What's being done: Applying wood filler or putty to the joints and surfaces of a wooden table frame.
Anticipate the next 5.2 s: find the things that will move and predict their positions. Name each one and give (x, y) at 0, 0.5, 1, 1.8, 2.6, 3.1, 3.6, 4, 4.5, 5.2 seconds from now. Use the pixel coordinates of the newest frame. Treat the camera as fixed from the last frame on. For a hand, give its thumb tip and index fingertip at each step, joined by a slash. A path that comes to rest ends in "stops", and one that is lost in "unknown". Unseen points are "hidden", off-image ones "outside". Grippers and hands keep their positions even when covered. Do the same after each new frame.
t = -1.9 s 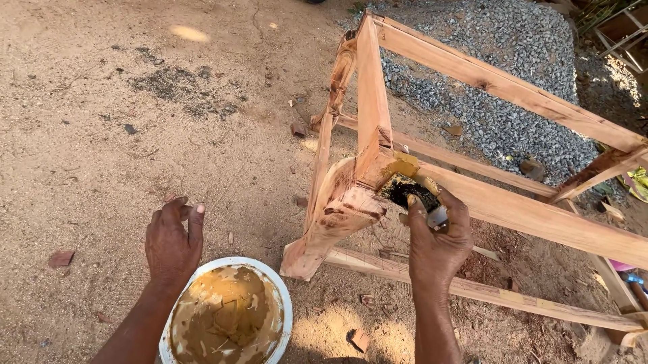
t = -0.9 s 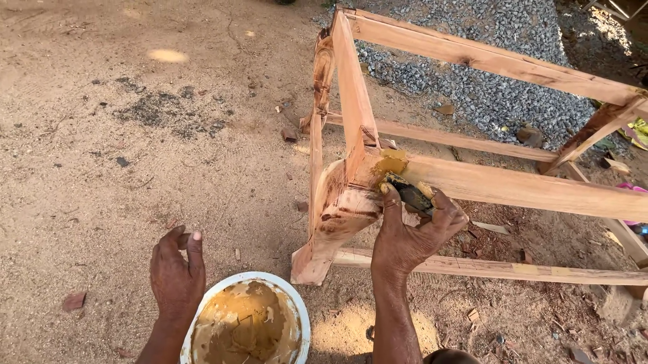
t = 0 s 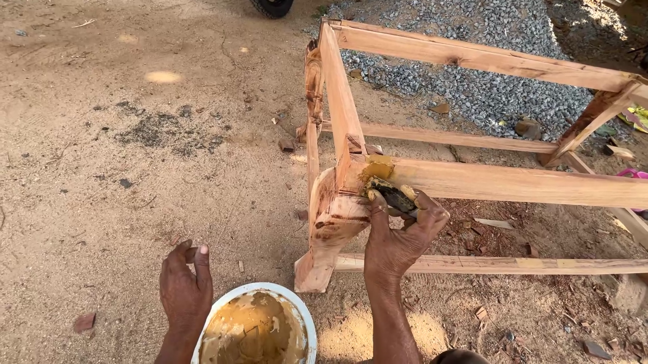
small flat putty scraper: (394, 197) (401, 202) (416, 218) (370, 210) (363, 211) (372, 201) (402, 220) (376, 217) (470, 135) (413, 141)
right hand: (375, 198)/(410, 189) (387, 201)/(416, 203) (412, 223)/(451, 213) (372, 216)/(375, 201) (360, 211)/(369, 206) (374, 200)/(378, 199) (396, 207)/(414, 221) (377, 218)/(383, 217) (455, 140)/(471, 137) (409, 147)/(436, 107)

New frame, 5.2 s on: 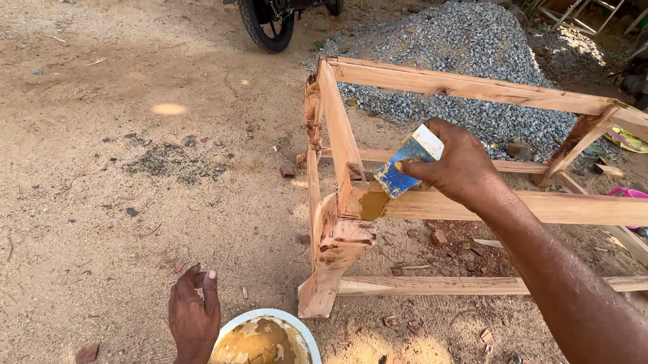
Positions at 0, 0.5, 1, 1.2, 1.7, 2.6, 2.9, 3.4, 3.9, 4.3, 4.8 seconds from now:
small flat putty scraper: (408, 162) (418, 151) (413, 267) (400, 274) (402, 275) (392, 244) (370, 239) (347, 234) (354, 230) (387, 225) (349, 227)
left hand: (211, 275)/(194, 272) (211, 275)/(195, 271) (211, 275)/(196, 271) (211, 277)/(197, 273) (212, 279)/(196, 274) (254, 266)/(235, 257) (259, 263)/(240, 252) (252, 262)/(234, 252) (254, 265)/(236, 258) (256, 265)/(238, 256) (251, 266)/(233, 257)
right hand: (405, 168)/(427, 130) (411, 159)/(424, 142) (426, 267)/(433, 261) (419, 286)/(400, 269) (418, 285)/(399, 277) (387, 249)/(385, 237) (368, 249)/(371, 231) (354, 247)/(348, 220) (362, 240)/(355, 225) (384, 241)/(383, 217) (358, 247)/(351, 210)

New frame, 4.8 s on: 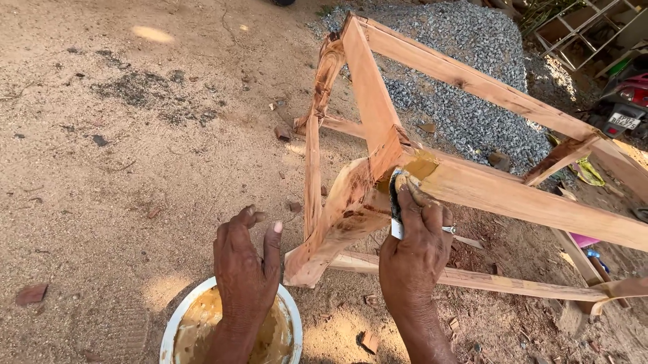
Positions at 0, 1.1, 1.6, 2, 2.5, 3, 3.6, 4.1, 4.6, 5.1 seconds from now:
small flat putty scraper: (398, 203) (456, 202) (410, 209) (399, 219) (420, 224) (415, 215) (412, 230) (424, 240) (407, 248) (397, 244)
right hand: (401, 226)/(407, 185) (452, 213)/(457, 194) (410, 228)/(415, 195) (403, 240)/(405, 200) (419, 237)/(409, 218) (426, 228)/(418, 203) (423, 240)/(410, 212) (430, 239)/(415, 223) (412, 246)/(397, 229) (409, 254)/(391, 230)

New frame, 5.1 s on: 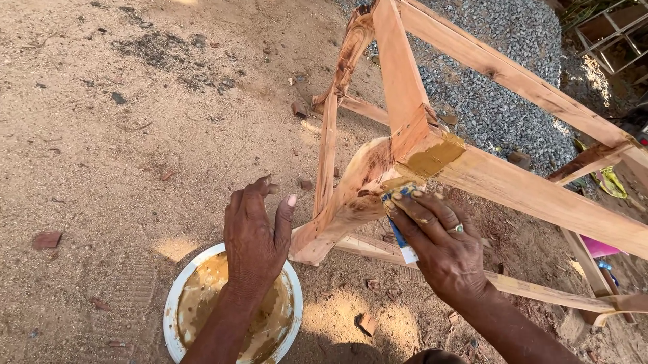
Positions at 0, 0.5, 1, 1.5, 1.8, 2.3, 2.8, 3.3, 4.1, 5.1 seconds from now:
small flat putty scraper: (401, 224) (384, 234) (435, 218) (415, 200) (383, 214) (403, 245) (393, 226) (349, 264) (404, 309) (409, 305)
left hand: (290, 200)/(270, 184) (292, 197)/(269, 179) (289, 197)/(267, 180) (289, 194)/(267, 179) (290, 195)/(268, 177) (293, 197)/(271, 179) (296, 196)/(274, 178) (301, 200)/(280, 180) (336, 236)/(338, 227) (351, 287)/(359, 269)
right hand: (413, 235)/(397, 210) (392, 242)/(379, 216) (435, 227)/(435, 211) (416, 212)/(415, 191) (385, 228)/(387, 204) (400, 247)/(401, 226) (391, 245)/(401, 215) (352, 273)/(352, 249) (411, 314)/(402, 307) (418, 309)/(407, 306)

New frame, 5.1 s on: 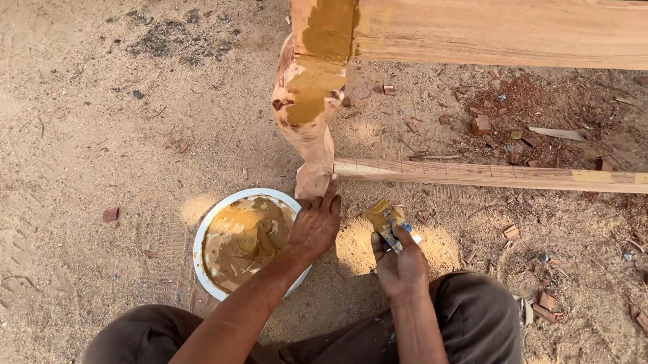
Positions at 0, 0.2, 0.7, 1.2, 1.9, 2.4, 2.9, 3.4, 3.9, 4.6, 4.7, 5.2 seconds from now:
small flat putty scraper: (391, 224) (389, 222) (385, 220) (364, 160) (348, 157) (346, 157) (347, 156) (342, 159) (341, 164) (354, 138) (358, 139) (357, 150)
left hand: (329, 216)/(334, 197) (332, 213)/(330, 196) (239, 212)/(228, 200) (243, 210)/(231, 205) (246, 205)/(234, 200) (248, 204)/(235, 202) (249, 204)/(235, 202) (246, 205)/(235, 200) (247, 201)/(236, 201) (243, 204)/(233, 199) stops
right hand: (398, 227)/(393, 226) (392, 228)/(393, 221) (391, 226)/(395, 215) (374, 163)/(371, 156) (355, 158)/(349, 152) (354, 157)/(349, 157) (356, 156)/(348, 154) (348, 159)/(339, 153) (346, 165)/(336, 160) (362, 142)/(361, 135) (366, 145)/(369, 132) (363, 152)/(367, 136)

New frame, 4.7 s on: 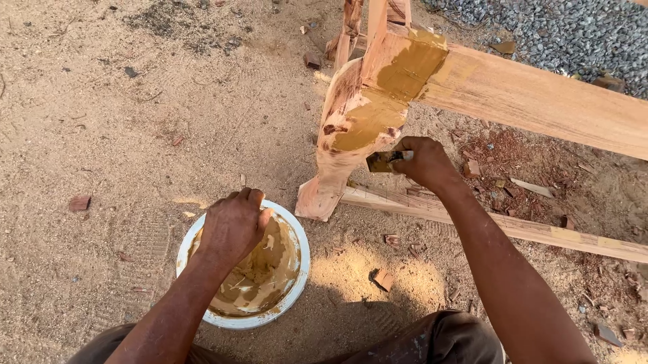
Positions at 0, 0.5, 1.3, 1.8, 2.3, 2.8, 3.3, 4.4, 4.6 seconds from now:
small flat putty scraper: (387, 161) (381, 171) (364, 192) (374, 184) (372, 184) (357, 178) (353, 185) stops
right hand: (395, 168)/(397, 155) (388, 174)/(392, 159) (392, 201)/(368, 196) (381, 187)/(381, 181) (380, 185)/(378, 177) (355, 180)/(358, 174) (356, 184)/(350, 183) (366, 182)/(355, 181) (366, 180)/(356, 173)

